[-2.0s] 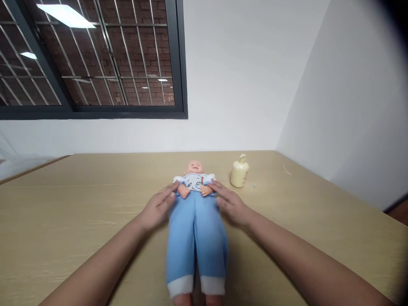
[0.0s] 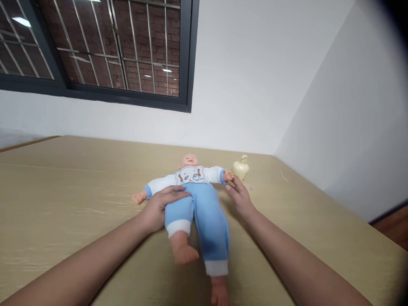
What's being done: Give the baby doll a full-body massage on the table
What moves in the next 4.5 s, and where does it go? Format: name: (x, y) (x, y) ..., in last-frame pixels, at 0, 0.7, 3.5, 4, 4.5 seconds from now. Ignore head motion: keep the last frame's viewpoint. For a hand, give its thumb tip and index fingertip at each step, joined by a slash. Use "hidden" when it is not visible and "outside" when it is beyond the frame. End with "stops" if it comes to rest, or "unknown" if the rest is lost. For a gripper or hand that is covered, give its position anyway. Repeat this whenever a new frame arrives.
baby doll in white top and blue pants: (194, 200) (197, 200) (203, 205) stops
left hand: (182, 207)/(191, 196) (182, 223)/(196, 205) (187, 206)/(190, 191) (190, 213)/(193, 195) (188, 245)/(209, 225)
right hand: (226, 184)/(224, 175) (225, 181)/(226, 179) (212, 201)/(217, 174) (214, 198)/(218, 174) (237, 178)/(237, 177)

